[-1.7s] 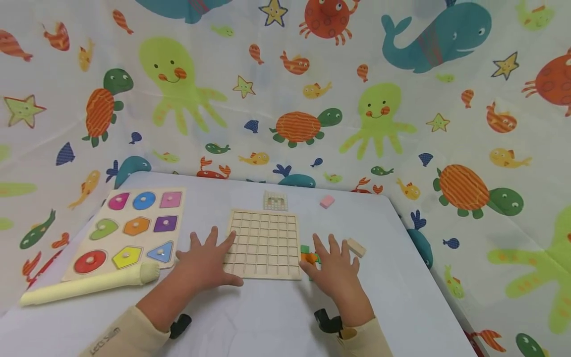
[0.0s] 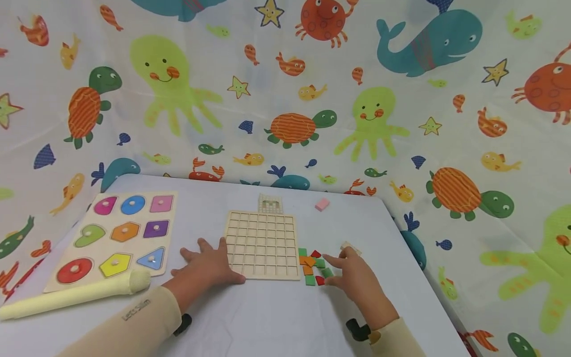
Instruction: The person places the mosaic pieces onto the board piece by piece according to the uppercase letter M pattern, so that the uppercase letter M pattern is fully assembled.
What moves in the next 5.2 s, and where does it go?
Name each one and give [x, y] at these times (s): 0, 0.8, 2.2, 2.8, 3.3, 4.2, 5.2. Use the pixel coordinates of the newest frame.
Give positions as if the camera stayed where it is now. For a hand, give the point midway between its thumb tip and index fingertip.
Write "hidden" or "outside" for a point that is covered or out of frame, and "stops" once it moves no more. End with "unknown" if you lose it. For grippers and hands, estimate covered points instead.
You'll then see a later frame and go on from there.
red quarter-circle mosaic piece: [320, 281] [320, 281] [323, 281] [276, 257] [247, 240] [239, 235] [239, 236]
right hand: [318, 271] [314, 290] [317, 287] [270, 264] [241, 245] [233, 239] [233, 236]

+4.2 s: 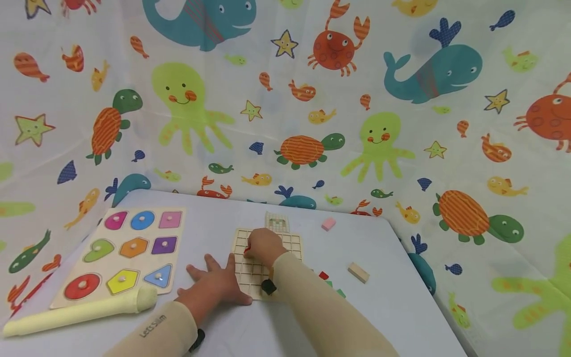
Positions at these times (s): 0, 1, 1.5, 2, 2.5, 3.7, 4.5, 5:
green square mosaic piece: [341, 294] [341, 294] [341, 294] [341, 294] hidden [340, 294] [314, 274] [282, 267]
right hand: [241, 256] [242, 252] [245, 258] [251, 279] [302, 279] [333, 301] [306, 281] [273, 273]

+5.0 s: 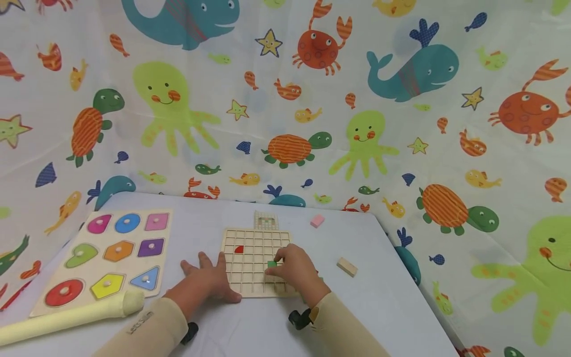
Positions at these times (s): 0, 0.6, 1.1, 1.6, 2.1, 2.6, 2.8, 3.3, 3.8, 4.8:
green square mosaic piece: [272, 265] [259, 260] [253, 254] [252, 250] stops
right hand: [263, 271] [251, 267] [246, 260] [245, 257] [240, 255] [242, 255] [242, 255] [244, 255] [242, 258] [309, 275]

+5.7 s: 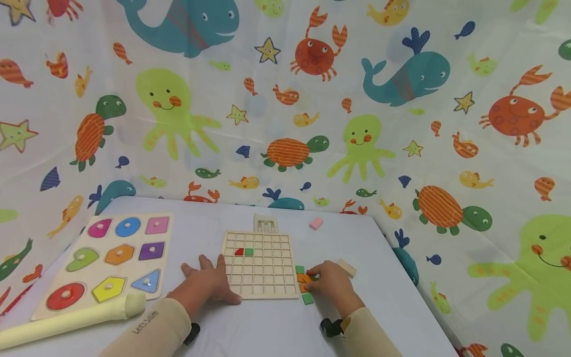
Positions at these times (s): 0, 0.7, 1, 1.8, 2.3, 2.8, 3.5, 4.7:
orange square mosaic piece: [309, 279] [299, 265] [285, 263] [261, 253] stops
right hand: [301, 284] [291, 270] [277, 268] [253, 259] stops

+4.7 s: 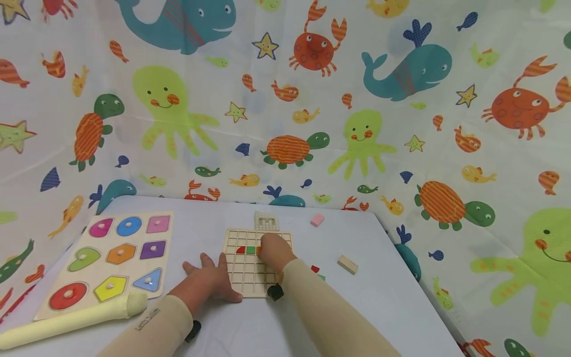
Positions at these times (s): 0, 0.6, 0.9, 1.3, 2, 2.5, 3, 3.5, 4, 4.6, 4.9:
green square mosaic piece: [309, 296] [309, 296] [309, 296] [309, 296] [309, 295] [307, 288] [299, 278] [288, 268] [281, 259] [277, 254] [275, 253]
right hand: [255, 255] [243, 272] [245, 285] [282, 287] [301, 302] [301, 295] [292, 285] [280, 274] [273, 265] [269, 260] [268, 260]

